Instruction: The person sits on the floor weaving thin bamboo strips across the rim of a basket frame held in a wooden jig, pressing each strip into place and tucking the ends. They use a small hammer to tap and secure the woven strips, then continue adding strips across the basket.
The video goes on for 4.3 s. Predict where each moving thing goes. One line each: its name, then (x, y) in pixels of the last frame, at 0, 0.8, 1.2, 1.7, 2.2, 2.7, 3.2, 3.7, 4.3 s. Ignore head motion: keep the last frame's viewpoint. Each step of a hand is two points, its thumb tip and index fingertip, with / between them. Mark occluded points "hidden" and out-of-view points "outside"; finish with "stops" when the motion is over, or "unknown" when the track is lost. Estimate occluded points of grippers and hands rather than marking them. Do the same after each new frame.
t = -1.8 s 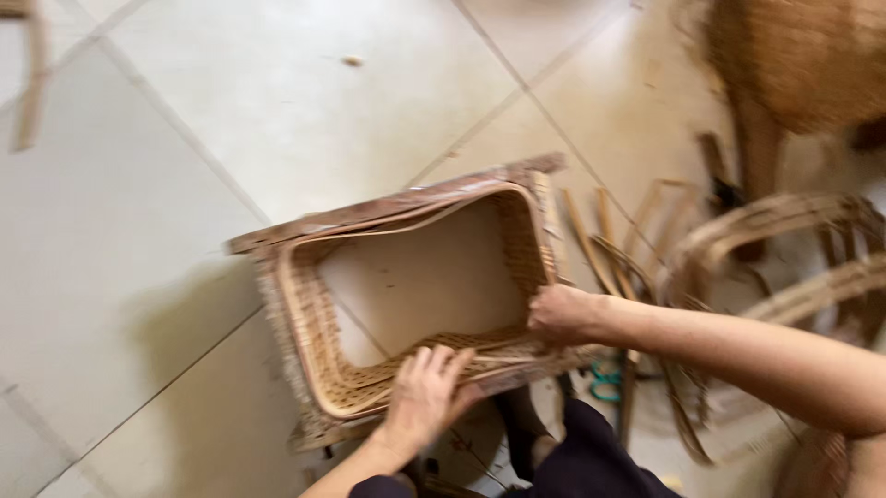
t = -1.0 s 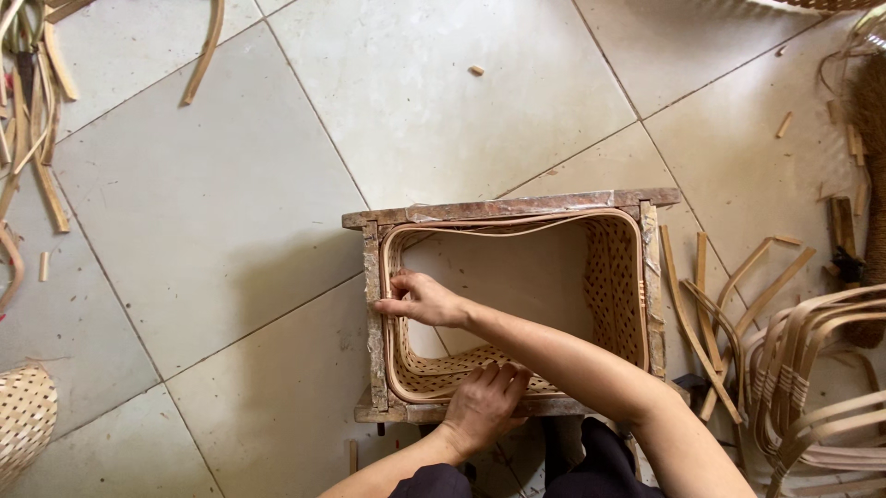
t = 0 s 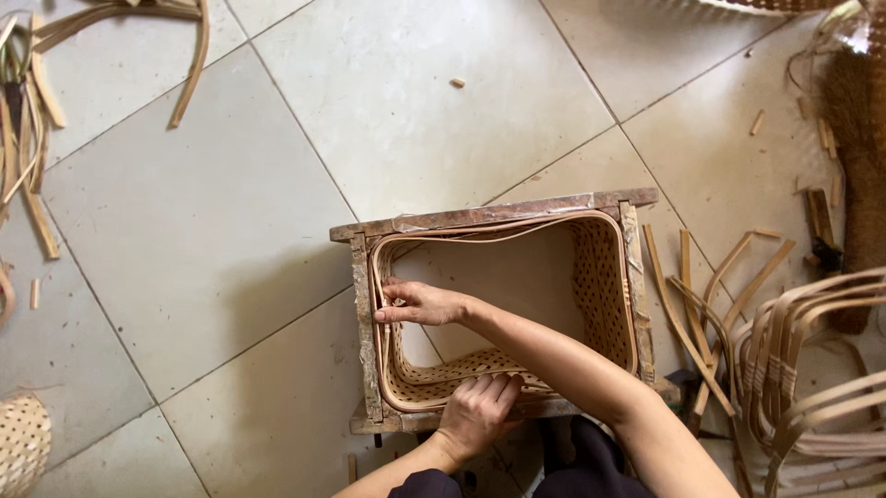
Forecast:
wooden jig holding a woven basket: (501, 311) (410, 260) (440, 253) (428, 243) (455, 266) (455, 268) stops
knife with wooden handle: hidden (681, 464) (681, 464) (681, 464) outside (722, 462) (669, 431) (688, 419) (646, 419)
left hand: (515, 425)/(515, 380) (385, 367)/(419, 312) (468, 385)/(498, 327) (489, 365)/(503, 336) (561, 378)/(567, 329) (598, 271)/(569, 232) (599, 275)/(578, 234) (602, 274)/(580, 233) (604, 279)/(568, 250)
right hand: (377, 318)/(392, 317) (730, 318)/(730, 312) (687, 413)/(676, 394) (663, 391)/(653, 372) (588, 416)/(594, 389) (616, 351)/(630, 344) (608, 334)/(611, 331) (607, 319)/(605, 312) (597, 322)/(605, 319)

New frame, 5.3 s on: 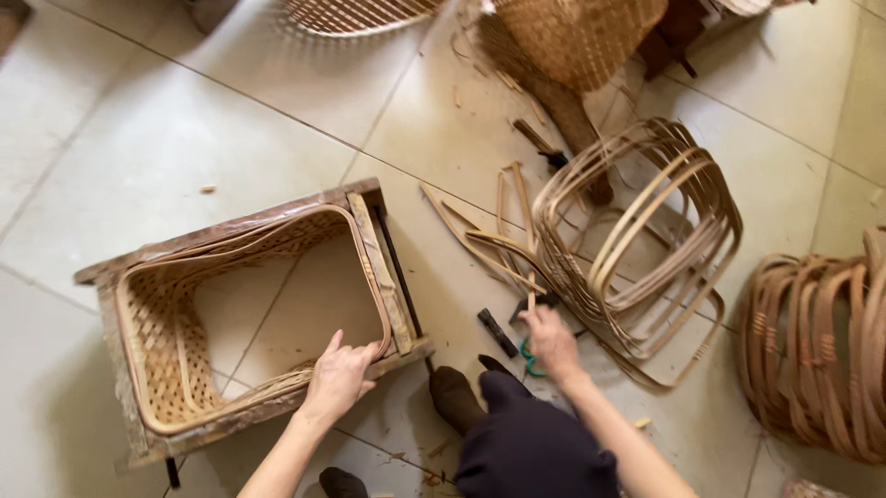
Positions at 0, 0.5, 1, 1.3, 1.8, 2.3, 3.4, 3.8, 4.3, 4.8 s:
wooden jig holding a woven basket: (253, 321) (324, 352) (303, 382) (292, 389) stops
long tan bamboo strip: (529, 238) (507, 240) (352, 209) (283, 321) (273, 325) (297, 322) (331, 320) (328, 338) (311, 332) (245, 354)
long pale bamboo strip: (473, 249) (473, 249) (473, 249) (473, 249) (473, 249) (473, 249) (456, 216) (451, 206) (356, 205) (242, 402)
left hand: (371, 386)/(379, 343) (387, 444)/(386, 442) (435, 343)/(409, 300) (394, 339)/(396, 331) (395, 339)/(394, 334) (386, 324)/(388, 323) (398, 320)/(403, 337) (440, 411)/(429, 399) (410, 380)/(395, 349) (399, 377)/(402, 363)
right hand: (524, 334)/(521, 317) (514, 320)/(503, 299) (310, 186)/(308, 184) (199, 291)/(205, 279) (202, 297)/(214, 289) (241, 299)/(222, 282) (374, 236)/(367, 219) (480, 218)/(480, 217) (406, 250)/(402, 241) (165, 348)/(199, 334)

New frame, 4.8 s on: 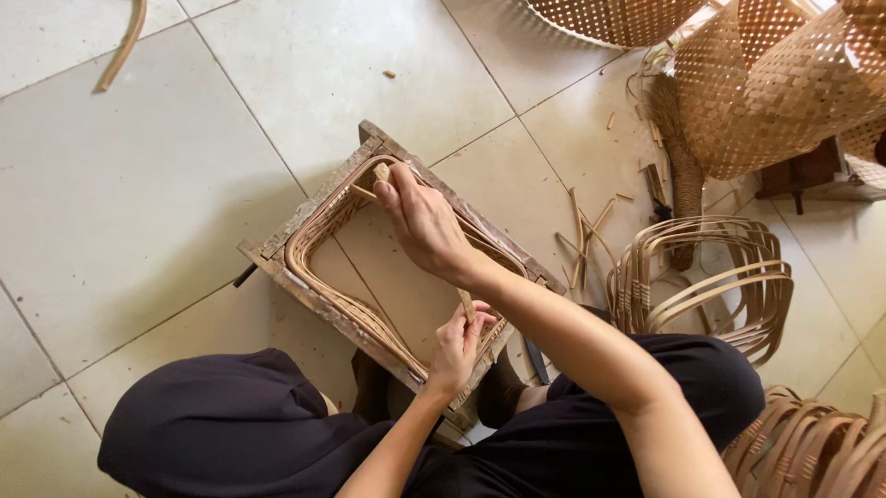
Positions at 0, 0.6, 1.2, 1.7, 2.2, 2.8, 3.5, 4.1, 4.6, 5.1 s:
wooden jig holding a woven basket: (401, 277) (401, 277) (401, 277) (414, 264) (421, 185) (408, 208) (394, 248) (395, 246) (408, 241) (411, 243)
small hammer: (600, 330) (600, 330) (600, 330) (600, 330) (600, 330) (600, 330) (600, 330) (610, 356) (626, 334) (611, 270)
long pale bamboo strip: (436, 249) (427, 250) (418, 257) (434, 199) stops
left hand: (480, 315)/(485, 306) (477, 305)/(479, 301) (465, 294)/(467, 293) (465, 289)/(496, 263) outside/(285, 458) (398, 299)/(409, 255) (416, 342)/(416, 301) (421, 343)/(417, 302) (430, 333)/(430, 292) (433, 334)/(432, 293)
right hand: (382, 183)/(394, 189) (374, 204)/(373, 191) (344, 216)/(351, 207) (433, 377)/(431, 347) (478, 288)/(462, 262) (580, 271)/(581, 264) (553, 275)/(558, 259) (573, 333)/(590, 322) (590, 333)/(597, 310) (553, 305)/(524, 272)

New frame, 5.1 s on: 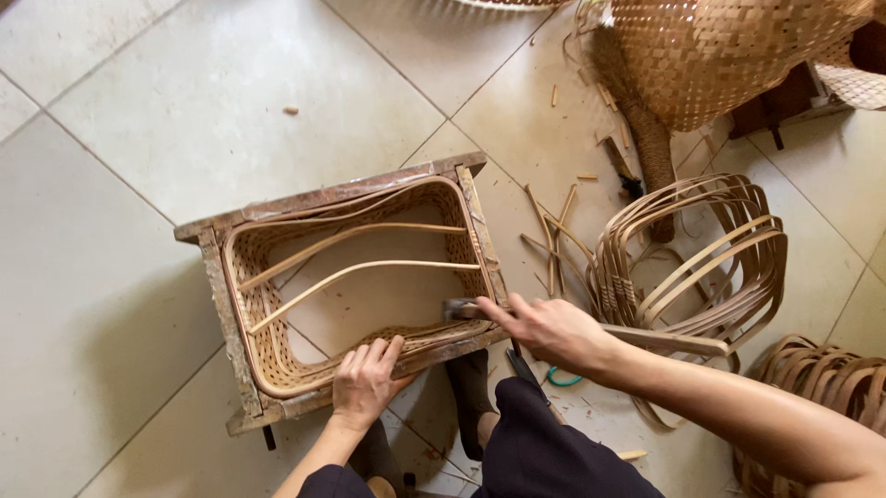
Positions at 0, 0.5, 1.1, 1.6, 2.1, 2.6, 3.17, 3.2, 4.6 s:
wooden jig holding a woven basket: (360, 288) (367, 282) (374, 272) (376, 268) (352, 296) (357, 291) (361, 283) stops
small hammer: (568, 329) (513, 233) (295, 231) (271, 245) (578, 371) (544, 365) stops
short pale bamboo strip: (545, 252) (545, 252) (545, 252) (545, 252) (545, 252) (542, 248) (488, 220) (475, 254) (439, 265)
left hand: (410, 378)/(397, 336) (412, 376)/(400, 334) (422, 363)/(407, 327) (425, 363)/(408, 324) (429, 374)/(412, 343) (425, 380)/(411, 347) (434, 369)/(413, 343) (435, 369)/(413, 345) (376, 207)/(373, 201)
right hand: (527, 325)/(487, 296) (496, 219)/(495, 178) (321, 232)/(284, 196) (344, 247)/(313, 209) (567, 368)/(586, 351) (527, 251)/(533, 231) (483, 166)/(471, 163) (470, 170)/(457, 169) (410, 205)/(416, 204)

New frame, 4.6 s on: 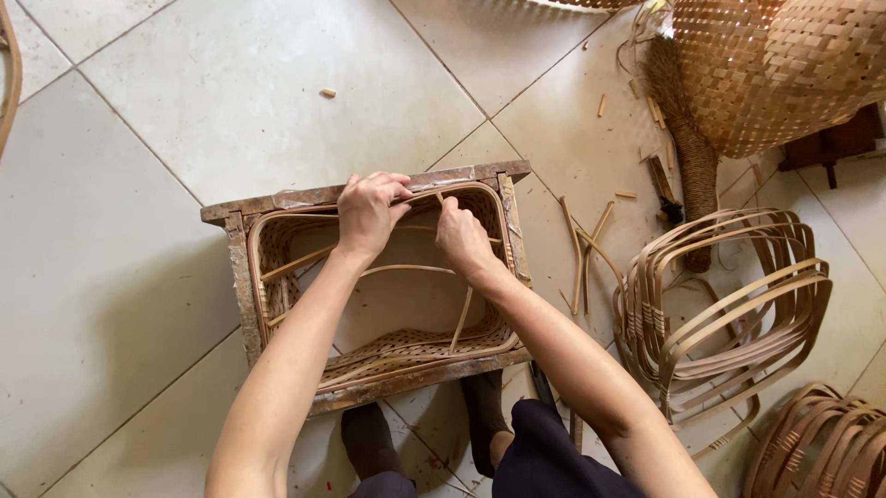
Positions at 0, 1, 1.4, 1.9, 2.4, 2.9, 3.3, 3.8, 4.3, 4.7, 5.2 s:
short tan bamboo strip: (587, 252) (594, 242) (603, 186) (439, 283) (441, 283) (448, 280) (442, 280) (437, 274) stops
left hand: (406, 205)/(404, 199) (411, 401)/(395, 361) (417, 392)/(401, 353) (424, 391)/(407, 356) (431, 380)/(399, 352) (386, 212)/(380, 199) (382, 207)/(377, 199) (348, 216)/(347, 202) (347, 213)/(346, 204) (368, 300)/(359, 272) (376, 399)/(371, 366)
right hand: (442, 208)/(448, 207) (578, 233)/(586, 209) (597, 165)/(600, 153) (426, 198)/(421, 198) (422, 208)/(427, 210) (423, 222)/(431, 217) (414, 219)/(419, 219) (367, 214)/(363, 169) (364, 201)/(353, 166) (382, 277)/(364, 252) (406, 390)/(381, 360)

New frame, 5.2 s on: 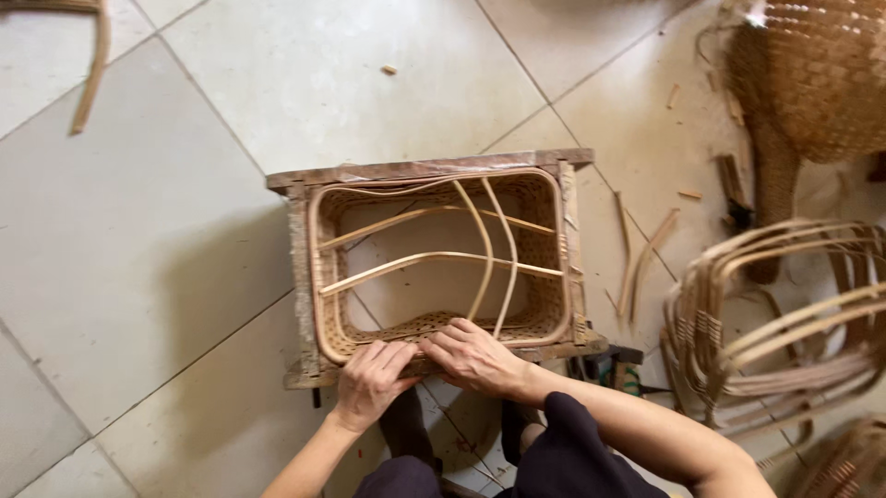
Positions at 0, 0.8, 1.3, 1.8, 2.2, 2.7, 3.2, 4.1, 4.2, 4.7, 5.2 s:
wooden jig holding a woven basket: (439, 267) (452, 278) stops
short tan bamboo strip: (627, 249) (647, 192) (477, 283) (475, 279) (474, 279) (467, 277) stops
left hand: (413, 381)/(411, 349) (453, 393)/(448, 361) (461, 380)/(448, 358) (421, 214)/(413, 194) (411, 201)/(408, 193) (413, 192)/(409, 186) (383, 211)/(378, 200) (378, 211)/(376, 202) (378, 212)/(375, 202) (376, 207)/(376, 202) (375, 220)/(366, 212)
right hand: (443, 376)/(421, 343) (637, 168)/(640, 154) (462, 184)/(457, 189) (444, 198)/(451, 195) (431, 200)/(441, 200) (432, 214)/(434, 201) (400, 195)/(381, 158) (395, 196)/(380, 160) (395, 195)/(380, 160) (397, 190)/(380, 159) (644, 164)/(665, 139)

